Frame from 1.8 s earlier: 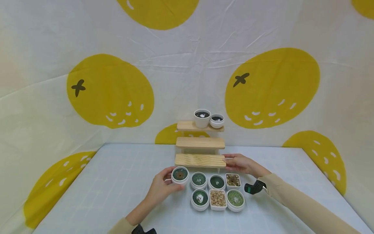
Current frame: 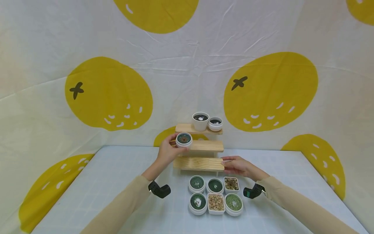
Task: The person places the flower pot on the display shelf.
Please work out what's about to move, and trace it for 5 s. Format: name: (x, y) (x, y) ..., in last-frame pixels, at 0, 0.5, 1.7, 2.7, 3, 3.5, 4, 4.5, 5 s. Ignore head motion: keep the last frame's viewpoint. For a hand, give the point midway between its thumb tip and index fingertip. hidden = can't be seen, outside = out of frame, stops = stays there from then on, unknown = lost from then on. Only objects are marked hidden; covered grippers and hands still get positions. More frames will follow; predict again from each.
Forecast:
round white pot with dark green top and brown center: (184, 140) (182, 130) (184, 123) stops
left hand: (184, 141) (182, 132) (184, 124) (182, 123) (182, 123) (181, 125) (177, 130) (179, 146) (180, 159)

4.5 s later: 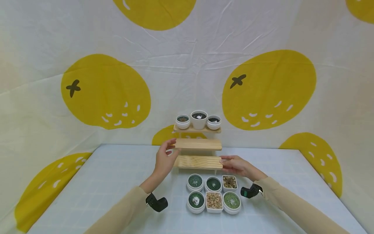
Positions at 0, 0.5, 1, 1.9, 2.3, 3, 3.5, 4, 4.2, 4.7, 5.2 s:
left hand: (177, 144) (178, 157) (184, 169) (192, 195) (193, 201) (194, 203) (194, 206) stops

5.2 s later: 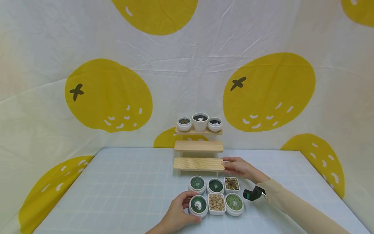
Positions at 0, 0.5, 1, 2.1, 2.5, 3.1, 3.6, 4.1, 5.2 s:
round white pot with dark green top and large white patch: (198, 205) (196, 204) (196, 199) (203, 175) (209, 169) (214, 161) (214, 152) (212, 145) (213, 141)
left hand: (199, 209) (197, 209) (197, 202) (204, 177) (209, 170) (215, 162) (215, 153) (212, 147) (214, 142)

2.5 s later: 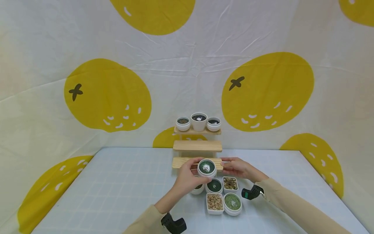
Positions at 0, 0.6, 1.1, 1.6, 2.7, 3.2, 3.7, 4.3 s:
round white pot with dark green top and large white patch: (207, 169) (212, 160) (212, 151) (210, 145) (212, 141) stops
left hand: (208, 170) (213, 161) (213, 152) (211, 146) (213, 141) stops

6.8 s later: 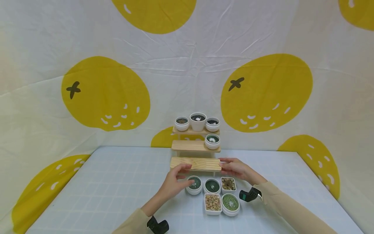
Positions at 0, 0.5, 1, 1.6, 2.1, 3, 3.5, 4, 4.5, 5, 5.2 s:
round white pot with green top and small white flecks: (194, 185) (194, 185) (194, 185) (194, 185) (194, 184) (195, 184) (195, 184) (194, 184) (193, 180) (192, 172) (193, 167)
left hand: (192, 175) (191, 184) (191, 186) (193, 185) (193, 186) (194, 186) (194, 187) (194, 187) (193, 183) (192, 174) (193, 169)

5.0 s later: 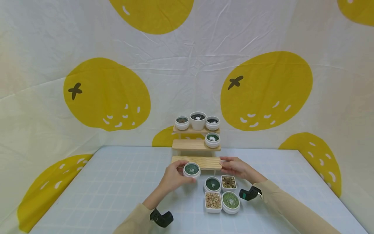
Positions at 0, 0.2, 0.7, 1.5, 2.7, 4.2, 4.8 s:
round white pot with green top and small white flecks: (192, 171) (193, 166) (195, 156) (193, 144) (195, 140) stops
left hand: (192, 173) (193, 168) (195, 157) (194, 145) (193, 142) (190, 148) (194, 168)

